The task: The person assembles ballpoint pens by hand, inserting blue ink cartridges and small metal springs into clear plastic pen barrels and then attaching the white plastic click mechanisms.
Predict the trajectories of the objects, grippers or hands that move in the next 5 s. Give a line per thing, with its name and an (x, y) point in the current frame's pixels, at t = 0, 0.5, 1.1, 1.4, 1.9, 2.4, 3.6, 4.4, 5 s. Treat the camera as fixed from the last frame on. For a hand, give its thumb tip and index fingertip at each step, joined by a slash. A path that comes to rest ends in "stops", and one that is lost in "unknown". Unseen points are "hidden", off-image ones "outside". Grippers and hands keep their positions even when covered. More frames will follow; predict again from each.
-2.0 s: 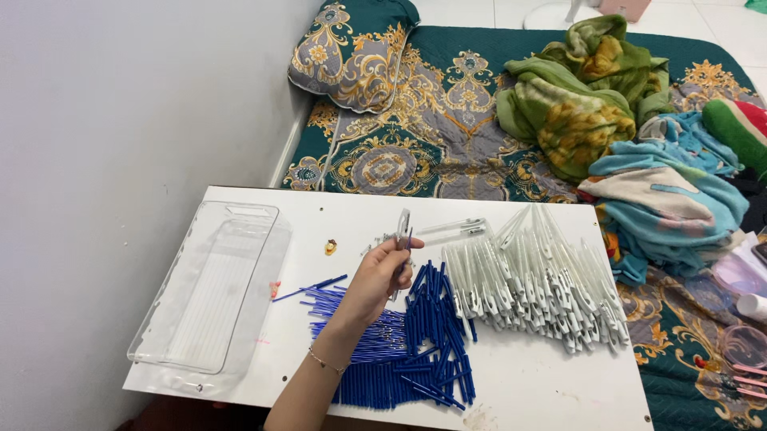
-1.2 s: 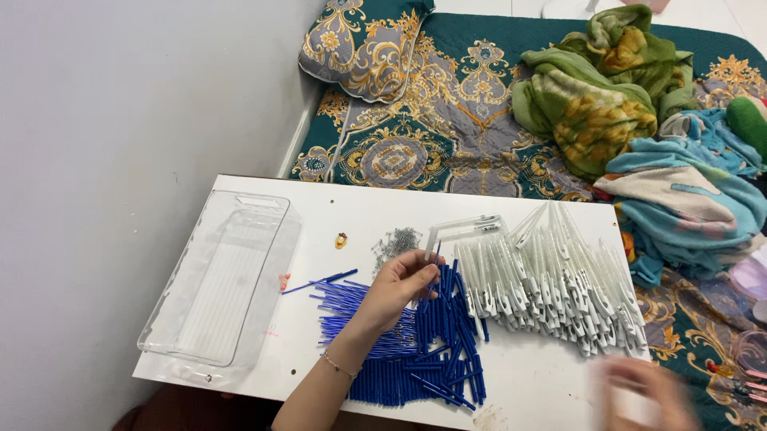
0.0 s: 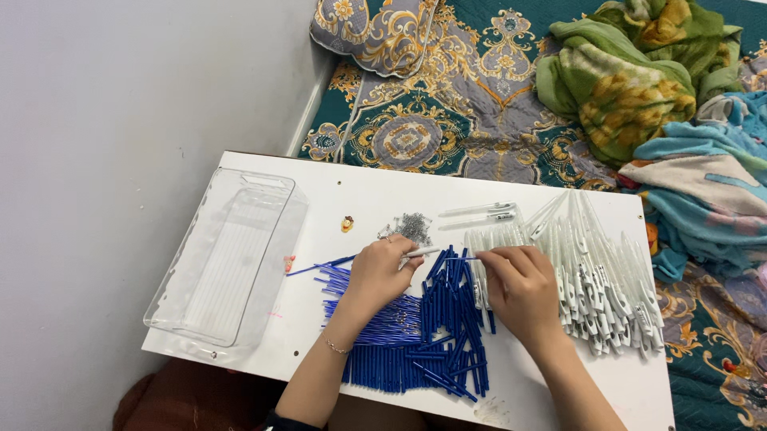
clear pen barrel with white clip: (410, 254) (414, 258) (425, 261) (434, 267) (437, 269) (430, 251) (443, 256) (417, 231) (420, 232)
thin blue ink cartridge: (469, 259) (455, 255) (463, 261) (467, 264) (473, 262) (485, 250) (494, 242) hidden hidden
left hand: (418, 261)/(417, 253) (426, 262)/(427, 256) (435, 269)/(433, 260) (442, 274)/(440, 267) (457, 275)/(457, 257) (439, 255)/(442, 245) (445, 261)/(452, 255) (410, 233)/(427, 237) (412, 234)/(428, 240)
right hand: (489, 258)/(478, 254) (489, 260)/(474, 254) (488, 266)/(471, 257) (488, 264)/(475, 260) (494, 257)/(479, 258) (513, 248)/(500, 244) (499, 265)/(521, 222) (463, 261)/(463, 254) (448, 250)/(462, 255)

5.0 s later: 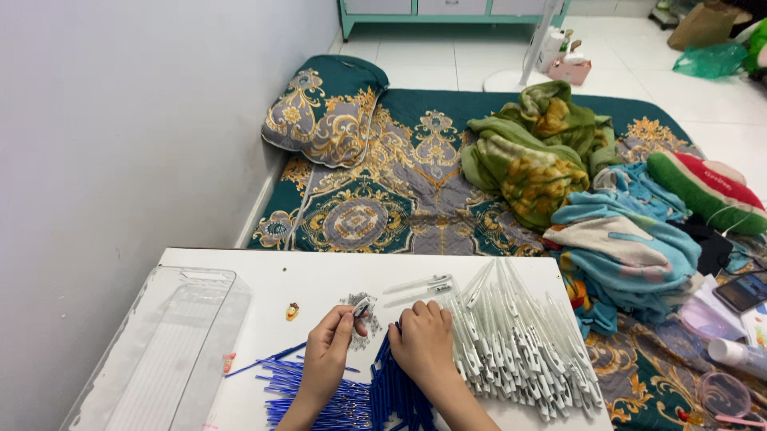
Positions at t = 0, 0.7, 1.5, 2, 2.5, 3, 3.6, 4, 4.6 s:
clear pen barrel with white clip: (358, 310) (367, 332) (395, 354) (394, 354) (389, 354) (383, 357) (381, 355) (322, 315) (196, 311)
dark blue plastic pen tube: hidden (417, 308) (381, 323) (384, 326) (386, 335) (380, 338) (378, 337) (322, 296) hidden
left hand: (351, 313)/(368, 316) (370, 336)/(371, 325) (394, 356)/(399, 343) (392, 360)/(400, 340) (387, 358)/(400, 337) (382, 357)/(395, 336) (382, 355)/(396, 342) (323, 331)/(328, 304) (173, 320)/(197, 311)
right hand: (393, 325)/(407, 329) (415, 298)/(411, 274) (383, 310)/(378, 294) (379, 313)/(373, 304) (384, 313)/(387, 310) (380, 319)/(380, 317) (380, 320)/(373, 315) (398, 317)/(389, 265) (390, 352)/(374, 328)

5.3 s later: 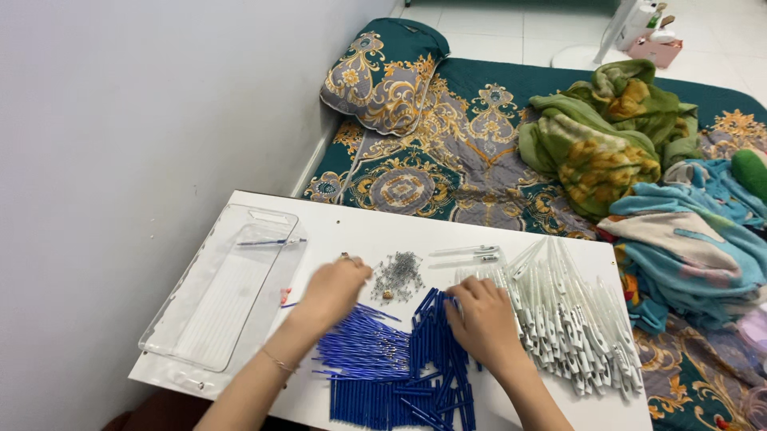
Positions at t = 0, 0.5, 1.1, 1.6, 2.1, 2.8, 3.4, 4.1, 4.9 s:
clear pen barrel with white clip: (465, 250) (467, 249) (431, 229) (349, 230) (391, 264) (398, 263) (397, 260) (400, 265) (397, 258)
thin blue ink cartridge: (376, 311) (376, 311) (376, 311) (376, 311) (390, 314) (425, 330) (430, 287) (417, 293) (432, 278)
left hand: (345, 281)/(367, 280) (430, 263)/(439, 261) (401, 248)/(403, 253) (370, 267)/(354, 264) (376, 284)/(370, 277) (377, 287)/(380, 283) (379, 288)/(378, 282) (400, 293)/(382, 283) (411, 283)/(389, 277)
right hand: (447, 303)/(449, 295) (467, 297)/(481, 296) (452, 305)/(448, 299) (387, 316)/(393, 314) (406, 321)/(409, 323) (445, 320)/(439, 321) (432, 298)/(429, 295) (429, 300)/(428, 294) (439, 286)/(434, 280)

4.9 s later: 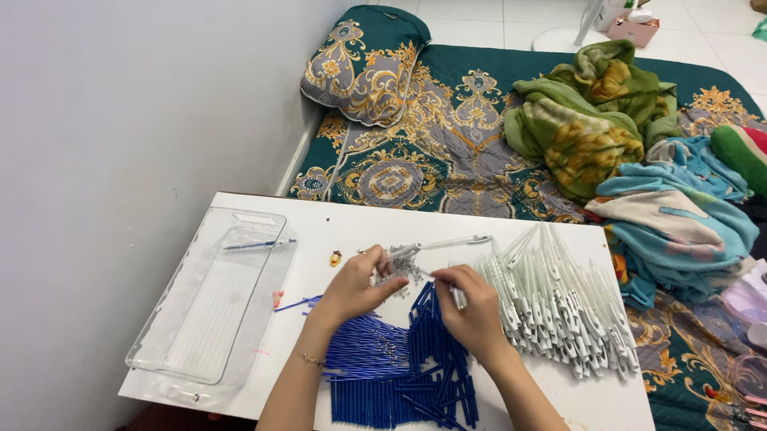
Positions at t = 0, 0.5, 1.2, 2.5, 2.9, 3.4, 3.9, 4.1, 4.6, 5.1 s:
clear pen barrel with white clip: (392, 256) (400, 262) (420, 274) (382, 242) (397, 252) (418, 280) (423, 287) (420, 282) (424, 281) (430, 284)
thin blue ink cartridge: (428, 274) (450, 259) (480, 273) hidden hidden hidden hidden hidden hidden hidden
dark blue plastic pen tube: hidden hidden hidden (420, 301) (422, 296) (472, 269) (476, 272) (476, 276) (457, 281) (446, 285)
left hand: (407, 281)/(384, 275) (406, 276)/(378, 278) (405, 282)/(405, 281) (376, 260)/(391, 263) (385, 267)/(400, 273) (409, 277)/(417, 290) (417, 285)/(425, 291) (416, 281)/(427, 281) (415, 278)/(426, 277) (419, 284)/(430, 285)
right hand: (437, 282)/(431, 276) (468, 265)/(464, 256) (463, 280)/(444, 265) (431, 306)/(427, 298) (429, 303)/(429, 297) (483, 269)/(474, 265) (483, 269)/(473, 270) (491, 273)/(480, 274) (473, 277)/(461, 283) (479, 279)/(466, 285)

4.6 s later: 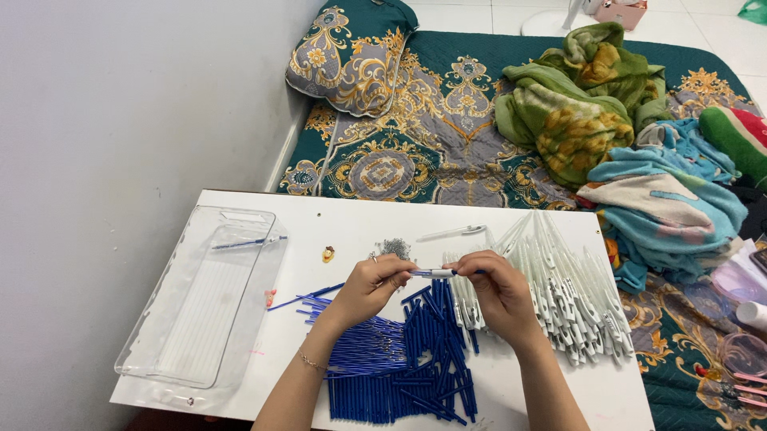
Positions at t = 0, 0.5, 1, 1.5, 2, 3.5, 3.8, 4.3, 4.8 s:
clear pen barrel with white clip: (419, 273) (426, 276) (427, 281) (380, 264) (216, 260) (235, 270) stops
dark blue plastic pen tube: (453, 272) (443, 276) (440, 281) hidden hidden hidden hidden hidden hidden
thin blue ink cartridge: hidden hidden hidden hidden hidden hidden (398, 297) (448, 258) (430, 265)
left hand: (410, 270)/(421, 269) (415, 276)/(426, 277) (419, 277)/(429, 282) (385, 278)/(402, 253) (181, 290)/(198, 274) (315, 299)/(317, 299) (378, 303)/(381, 299) (353, 279)/(363, 278) (362, 283)/(369, 280)
right hand: (469, 268)/(458, 274) (476, 270)/(463, 276) (463, 279)/(449, 266) (463, 282)/(466, 238) (449, 295)/(443, 275) (414, 321)/(407, 314) (392, 314)/(386, 289) (443, 270)/(429, 266) (428, 276)/(417, 272)

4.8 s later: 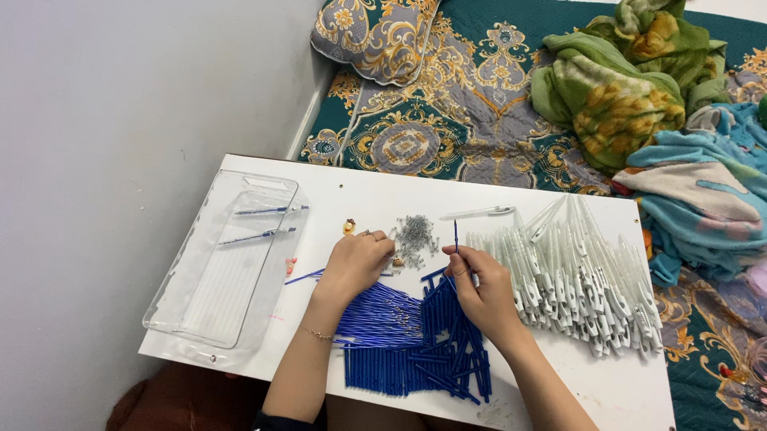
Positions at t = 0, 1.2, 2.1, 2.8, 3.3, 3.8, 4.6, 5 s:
thin blue ink cartridge: (457, 244) (430, 268) (432, 264) (426, 259) (454, 251) (466, 241) (522, 224) (518, 223)
left hand: (383, 257)/(390, 255) (393, 253)/(403, 256) (398, 230)/(401, 246) (403, 230)/(405, 245) (411, 244)/(418, 231) (375, 268)/(378, 268) (467, 223)/(466, 212) (433, 238)/(443, 221)
right hand: (453, 255)/(441, 251) (440, 273)/(437, 271) (438, 269)/(435, 270) (435, 268)/(433, 267) (453, 257)/(446, 249) (466, 250)/(462, 239) (531, 232)/(522, 218) (542, 233)/(524, 219)

